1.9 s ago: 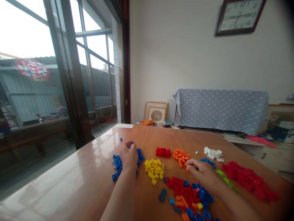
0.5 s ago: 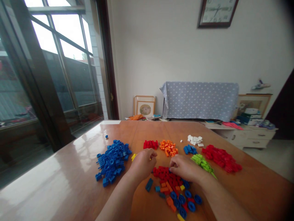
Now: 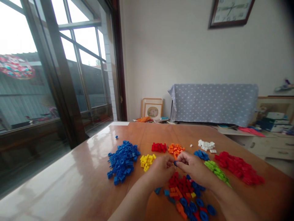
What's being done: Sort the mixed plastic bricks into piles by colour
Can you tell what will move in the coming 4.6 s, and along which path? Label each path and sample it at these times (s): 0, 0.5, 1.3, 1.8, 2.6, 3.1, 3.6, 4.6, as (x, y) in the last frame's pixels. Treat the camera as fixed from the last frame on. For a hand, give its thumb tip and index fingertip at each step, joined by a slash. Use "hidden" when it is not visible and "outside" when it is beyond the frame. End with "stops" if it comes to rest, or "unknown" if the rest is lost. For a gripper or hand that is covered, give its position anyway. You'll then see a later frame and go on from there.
small blue round brick: (175, 163) (146, 143) (127, 143) hidden hidden hidden hidden hidden
small blue round brick: hidden hidden hidden hidden hidden (174, 143) (172, 145) (162, 152)
left hand: (175, 168)/(177, 167) (146, 145)/(146, 145) (130, 144)/(126, 141) (140, 142)/(139, 140) (143, 141)/(142, 142) (144, 140)/(142, 142) (144, 141)/(142, 143) (162, 153)/(160, 154)
right hand: (177, 163)/(179, 165) (178, 158)/(177, 161) (188, 155)/(189, 160) (191, 156)/(190, 159) (187, 138)/(185, 140) (175, 140)/(177, 139) unknown

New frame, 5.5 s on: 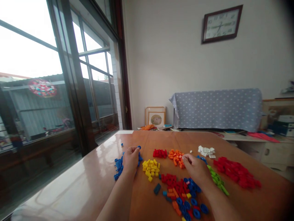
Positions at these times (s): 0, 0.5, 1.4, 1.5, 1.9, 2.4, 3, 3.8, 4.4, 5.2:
heap of mixed-colour bricks: (181, 193) (181, 193) (181, 193) (181, 193) (181, 193) (187, 196) (185, 195) (182, 196) stops
right hand: (185, 158)/(183, 161) (185, 158)/(183, 160) (185, 158)/(183, 160) (185, 158)/(183, 160) (187, 159)/(186, 164) (191, 161)/(191, 166) (194, 158)/(193, 163) (188, 171)/(187, 176) unknown

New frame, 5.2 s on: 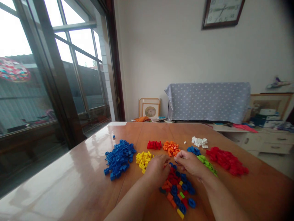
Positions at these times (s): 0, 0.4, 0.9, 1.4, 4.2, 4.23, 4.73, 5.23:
small blue round brick: (175, 158) (167, 158) (126, 145) hidden hidden hidden hidden hidden
left hand: (170, 166)/(173, 163) (169, 160)/(168, 157) (125, 144)/(129, 143) (122, 148)/(126, 143) unknown
right hand: (174, 158)/(178, 162) (170, 154)/(171, 161) (180, 148)/(180, 153) (183, 149)/(182, 153) (174, 153)/(173, 153) (175, 153)/(174, 153) (176, 163)/(174, 163) (176, 165)/(176, 165)

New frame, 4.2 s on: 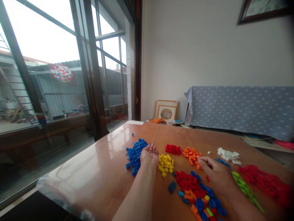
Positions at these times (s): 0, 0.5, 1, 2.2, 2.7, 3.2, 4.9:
small blue round brick: (198, 178) (198, 178) (199, 174) (149, 145) hidden hidden hidden
small blue round brick: (193, 174) (193, 174) (193, 174) (193, 174) (193, 174) (193, 174) (187, 163)
left hand: (150, 146)/(150, 144) (160, 145)/(161, 146) (174, 151)/(174, 153) (150, 146)/(151, 146) (145, 146)/(145, 144) unknown
right hand: (201, 161)/(198, 161) (201, 172)/(197, 172) (200, 174)/(200, 174) (204, 158)/(202, 161) (208, 158)/(205, 161) (205, 160)/(203, 162) (191, 164)/(189, 164)

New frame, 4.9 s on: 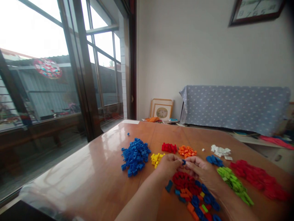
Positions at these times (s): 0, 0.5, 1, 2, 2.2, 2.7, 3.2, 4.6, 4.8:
right hand: (187, 163)/(186, 163) (195, 158)/(194, 161) (198, 156)/(197, 161) (199, 155)/(197, 160) (198, 155)/(197, 160) (199, 168)/(198, 171) (199, 182)/(198, 181) (198, 158)/(197, 160) (198, 158)/(197, 160)

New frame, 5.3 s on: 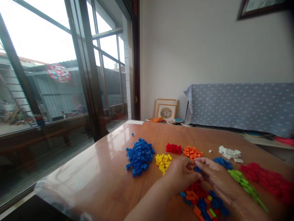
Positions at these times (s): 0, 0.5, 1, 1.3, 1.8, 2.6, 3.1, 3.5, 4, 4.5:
blue ring brick: (198, 169) (186, 155) hidden hidden hidden hidden hidden hidden hidden hidden
left hand: (202, 177)/(196, 168) (187, 156)/(187, 160) (144, 147)/(147, 145) (145, 146)/(149, 144) (174, 146)/(175, 151) (176, 148)/(175, 151) (172, 147)/(170, 148) (179, 151)/(177, 155) (180, 155)/(180, 158) (181, 157)/(181, 160)
right hand: (197, 162)/(193, 163) (197, 159)/(194, 162) (208, 156)/(206, 157) (211, 157)/(208, 156) (210, 170)/(211, 174) (212, 178)/(209, 177) (200, 174)/(199, 174) (198, 177)/(196, 175) (200, 175)/(198, 176) (202, 177)/(199, 177)

